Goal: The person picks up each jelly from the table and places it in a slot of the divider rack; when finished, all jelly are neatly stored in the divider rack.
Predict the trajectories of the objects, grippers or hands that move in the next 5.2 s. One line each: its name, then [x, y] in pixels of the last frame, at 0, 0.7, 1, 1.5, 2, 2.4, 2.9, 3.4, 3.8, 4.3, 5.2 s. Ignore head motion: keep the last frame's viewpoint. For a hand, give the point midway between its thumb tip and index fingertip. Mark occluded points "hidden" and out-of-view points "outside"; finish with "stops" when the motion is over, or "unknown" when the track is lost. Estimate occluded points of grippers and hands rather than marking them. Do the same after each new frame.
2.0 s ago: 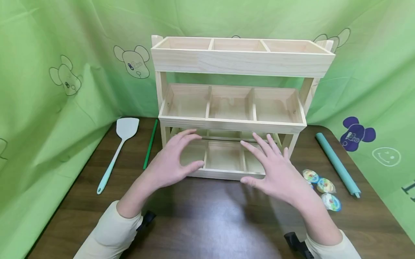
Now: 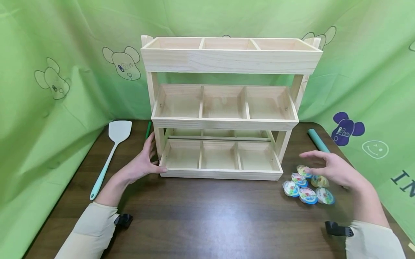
yellow jelly cup: [304, 171] [302, 169] [303, 168] [308, 160] [302, 161] [288, 161] [264, 162] [241, 161] [225, 161] [213, 159] [199, 156]
right hand: [308, 164] [305, 170] [305, 169] [310, 162] [306, 160] [291, 160] [266, 162] [243, 162] [227, 162] [216, 160] [200, 156]

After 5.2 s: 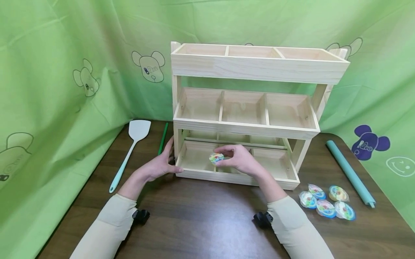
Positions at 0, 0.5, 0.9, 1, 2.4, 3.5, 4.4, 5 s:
yellow jelly cup: [217, 158] [210, 155] [204, 154] [202, 154] [191, 152] stops
right hand: [217, 159] [211, 156] [205, 155] [203, 155] [192, 154] [204, 150] [265, 162] [300, 169]

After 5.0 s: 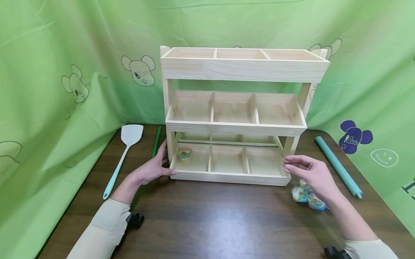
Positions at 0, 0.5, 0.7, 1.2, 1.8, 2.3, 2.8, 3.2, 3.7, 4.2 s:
yellow jelly cup: [327, 187] [327, 187] [327, 187] [327, 187] [326, 184] [325, 182] [327, 176] [316, 170] [297, 167] [278, 163]
right hand: [290, 165] [312, 170] [321, 172] [334, 179] [332, 185] [332, 183] [332, 177] [320, 171] [301, 167] [281, 164]

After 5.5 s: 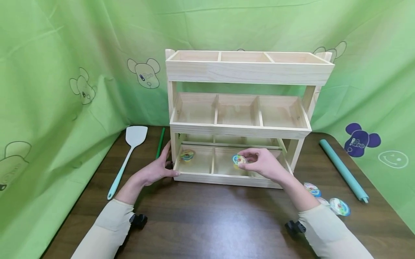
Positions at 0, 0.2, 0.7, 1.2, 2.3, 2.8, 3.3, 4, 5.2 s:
yellow jelly cup: [239, 160] [235, 160] [224, 160] [216, 160] [199, 163] stops
right hand: [241, 162] [237, 161] [226, 161] [218, 161] [199, 164] [197, 165] [197, 167] [208, 160] [287, 170]

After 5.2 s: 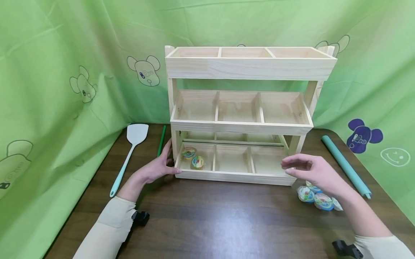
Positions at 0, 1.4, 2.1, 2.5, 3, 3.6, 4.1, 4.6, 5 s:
pink jelly cup: [313, 187] [313, 183] [313, 180] [317, 173] [312, 170] [297, 166] [278, 162] [262, 159] [252, 156]
right hand: [289, 167] [315, 184] [317, 183] [322, 175] [316, 171] [299, 166] [280, 163] [264, 162] [253, 158]

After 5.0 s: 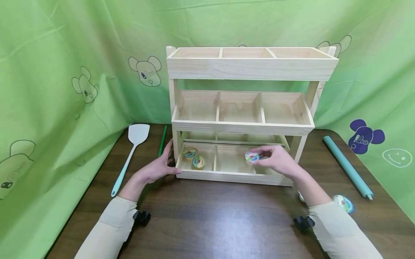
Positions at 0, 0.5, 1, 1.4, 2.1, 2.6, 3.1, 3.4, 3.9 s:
pink jelly cup: [253, 157] [241, 156] [232, 157] [228, 157] [223, 155] stops
right hand: [254, 159] [242, 159] [233, 162] [228, 161] [226, 157] [227, 156] [239, 155] [246, 157] [271, 165]

